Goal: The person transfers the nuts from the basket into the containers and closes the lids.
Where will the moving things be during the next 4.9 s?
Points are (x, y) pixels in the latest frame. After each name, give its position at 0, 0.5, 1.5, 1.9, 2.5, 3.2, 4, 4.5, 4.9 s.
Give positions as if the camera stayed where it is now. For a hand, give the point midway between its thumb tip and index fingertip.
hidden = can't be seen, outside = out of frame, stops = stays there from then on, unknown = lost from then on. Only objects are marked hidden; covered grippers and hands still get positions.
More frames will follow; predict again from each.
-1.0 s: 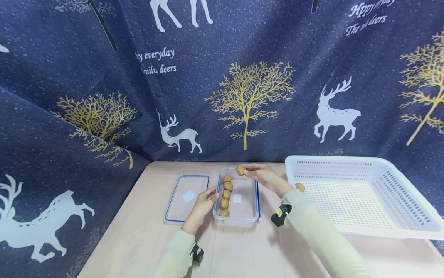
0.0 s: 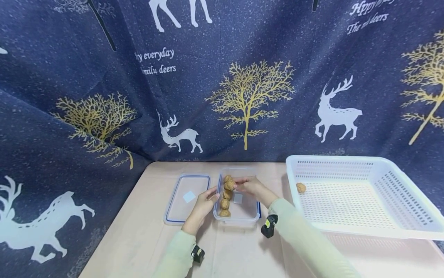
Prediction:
brown walnut: (230, 185) (230, 186) (238, 207) stops
right hand: (232, 185) (232, 187) (240, 168) (252, 156) (272, 147) (292, 152) (301, 169) (300, 182) (302, 187)

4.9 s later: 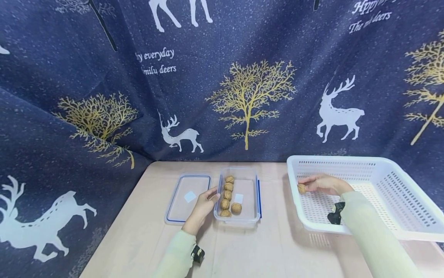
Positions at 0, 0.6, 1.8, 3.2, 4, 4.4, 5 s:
brown walnut: (302, 188) (301, 185) (298, 167) (270, 155) (246, 167) (239, 175) (234, 185)
right hand: (303, 187) (302, 185) (300, 166) (272, 153) (248, 166) (240, 173) (235, 184)

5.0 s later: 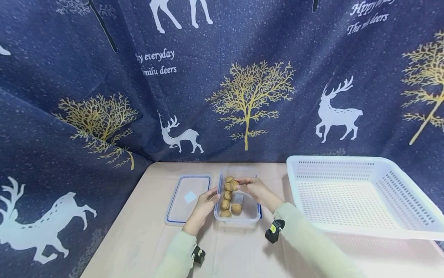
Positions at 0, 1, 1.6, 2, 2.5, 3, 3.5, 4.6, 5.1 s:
clear plastic lid with blue rim: (189, 198) (189, 198) (189, 198) (189, 198) (189, 198) (189, 198) (189, 199) (187, 198) (185, 187)
left hand: (218, 193) (218, 192) (218, 192) (217, 192) (205, 189) (184, 187) (171, 191) (168, 197) (164, 188)
right hand: (235, 184) (232, 188) (234, 186) (231, 185) (220, 185) (200, 193) (195, 206) (192, 210) (192, 201)

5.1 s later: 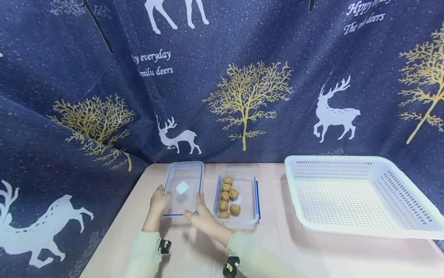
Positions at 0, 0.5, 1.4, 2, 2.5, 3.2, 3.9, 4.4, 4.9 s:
clear plastic lid with blue rim: (182, 188) (187, 179) (212, 172) (221, 169) (225, 164) (228, 165) (232, 180) (234, 187) (235, 190)
left hand: (162, 190) (166, 181) (190, 177) (198, 171) (202, 169) (204, 172) (211, 180) (216, 183) (217, 187)
right hand: (190, 202) (197, 191) (231, 180) (243, 173) (247, 166) (257, 164) (256, 173) (254, 179) (254, 182)

